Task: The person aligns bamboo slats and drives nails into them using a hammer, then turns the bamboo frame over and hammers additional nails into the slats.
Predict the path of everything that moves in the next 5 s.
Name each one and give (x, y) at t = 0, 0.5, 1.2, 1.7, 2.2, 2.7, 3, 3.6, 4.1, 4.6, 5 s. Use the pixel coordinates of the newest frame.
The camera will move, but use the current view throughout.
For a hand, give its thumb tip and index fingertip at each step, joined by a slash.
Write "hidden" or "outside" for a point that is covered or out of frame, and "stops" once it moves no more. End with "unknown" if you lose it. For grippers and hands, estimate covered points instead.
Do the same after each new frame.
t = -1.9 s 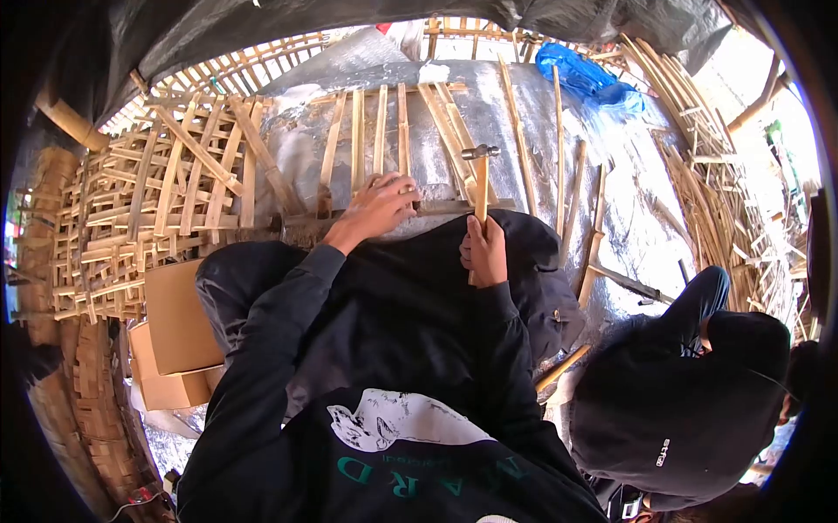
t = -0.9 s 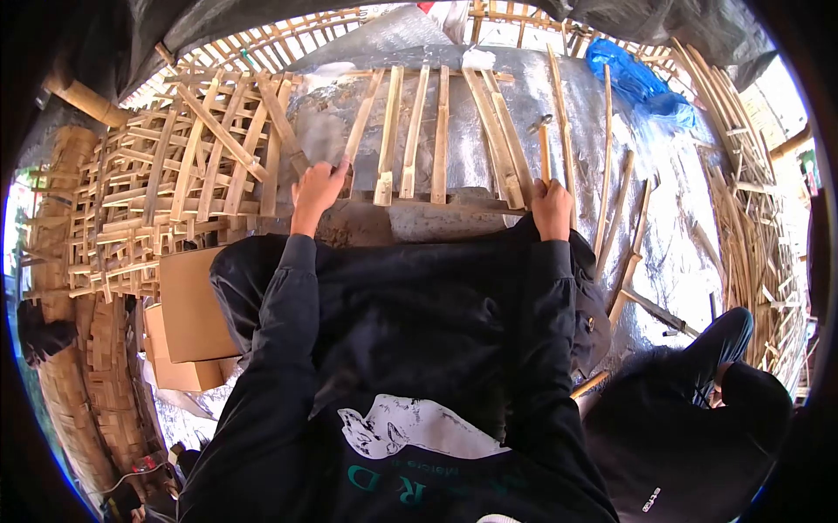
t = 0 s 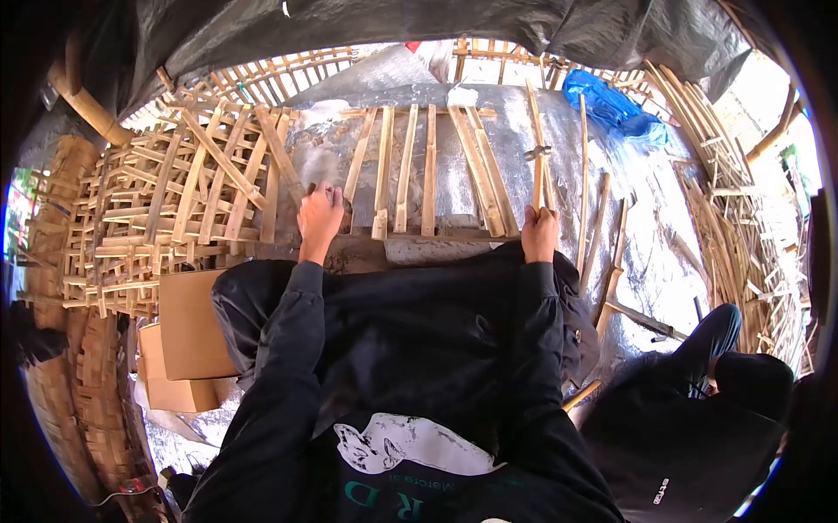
wooden-handled claw hammer: (538, 187) (544, 187) (573, 193) (563, 192) (577, 202) (551, 189) (537, 188) (543, 195) (539, 194) (527, 189) (535, 190)
bamboo slat frame: (420, 170) (427, 169) (420, 161) (392, 48) (411, 119) (405, 160) (399, 170) stops
left hand: (339, 190)/(331, 196) (411, 190)/(412, 181) (423, 182)/(408, 158) (407, 72)/(417, 57) (401, 138)/(414, 114) (398, 172)/(407, 169) (375, 189)/(384, 192) (388, 276)/(380, 262) (423, 222)/(439, 203) (424, 226)/(435, 202) (410, 206)/(391, 204)
right hand: (527, 206)/(533, 220) (529, 206)/(533, 218) (556, 202)/(554, 215) (542, 205)/(543, 214) (559, 208)/(554, 212) (539, 205)/(539, 211) (526, 205)/(528, 215) (528, 204)/(526, 218) (526, 211)/(528, 218) stops

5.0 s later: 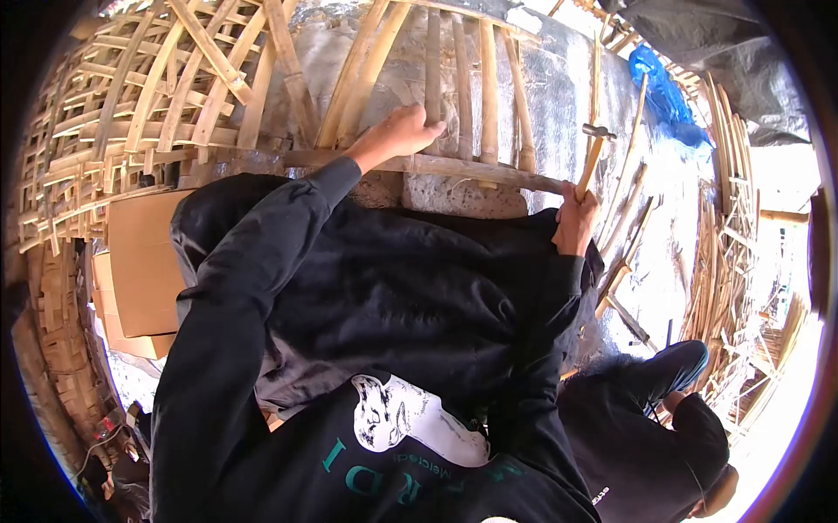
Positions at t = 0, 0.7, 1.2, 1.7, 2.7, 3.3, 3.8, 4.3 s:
wooden-handled claw hammer: (589, 165) (599, 171) (589, 169) (585, 171) (575, 164) (572, 166) (585, 153) (516, 193)
left hand: (443, 132)/(416, 120) (446, 138)/(430, 119) (456, 142)/(458, 112) (460, 154)/(468, 144) (456, 175)/(472, 149) (458, 184)/(478, 137) (456, 188)/(470, 142) (455, 193)/(472, 142)
right hand: (566, 182)/(563, 190) (563, 185)/(565, 193) (557, 183)/(563, 194) (556, 184)/(567, 198) (547, 185)/(564, 189) (546, 187)/(562, 192) (569, 189)/(586, 189) (526, 231)/(530, 247)

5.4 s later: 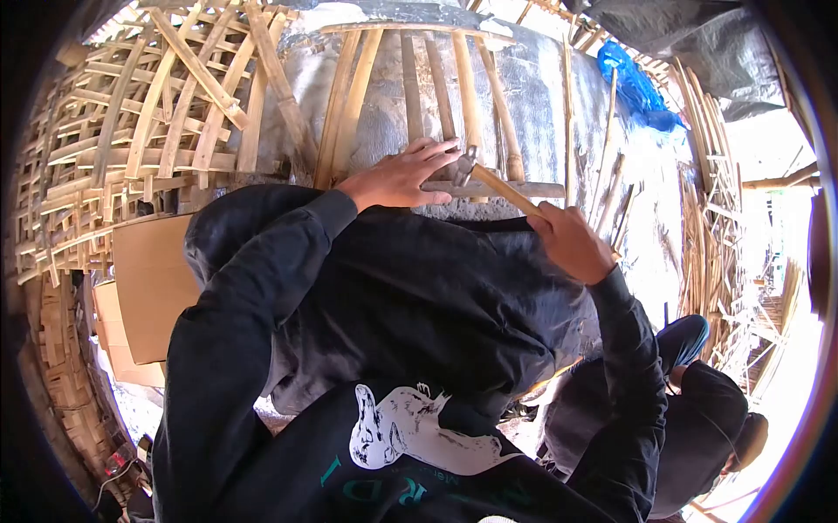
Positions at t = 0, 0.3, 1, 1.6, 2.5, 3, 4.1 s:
wooden-handled claw hammer: (508, 194) (509, 191) (512, 185) (496, 215) (495, 225) (494, 227) (507, 225)
left hand: (447, 202)/(453, 156) (447, 201)/(457, 154) (449, 205)/(455, 151) (444, 206)/(464, 150) (442, 204)/(463, 150) (443, 202)/(466, 148) (457, 199)/(490, 160)
right hand: (531, 217)/(541, 219) (534, 216)/(542, 218) (526, 227)/(542, 224) (508, 252)/(522, 251) (510, 262)/(523, 261) (508, 263)/(523, 263) (534, 265)/(537, 250)

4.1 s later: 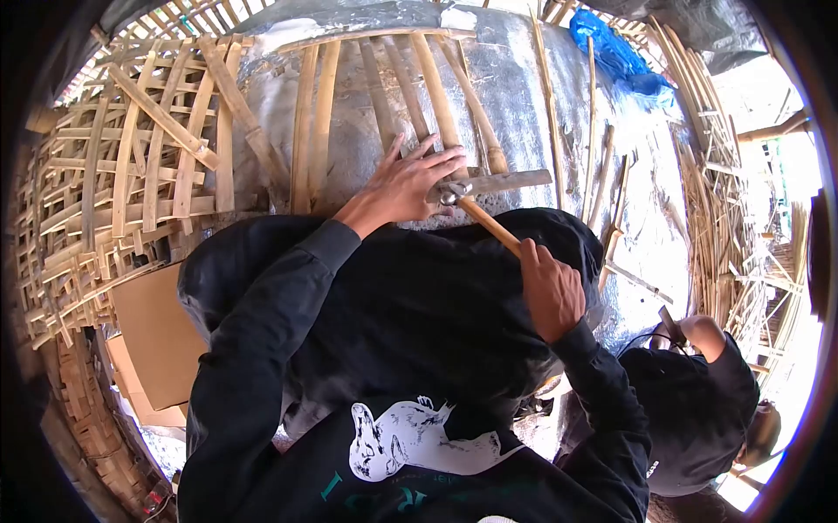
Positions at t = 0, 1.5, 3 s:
wooden-handled claw hammer: (492, 226) (495, 202) (504, 215)
right hand: (526, 264)/(527, 248) (514, 248)/(526, 242) (515, 255)/(528, 253)

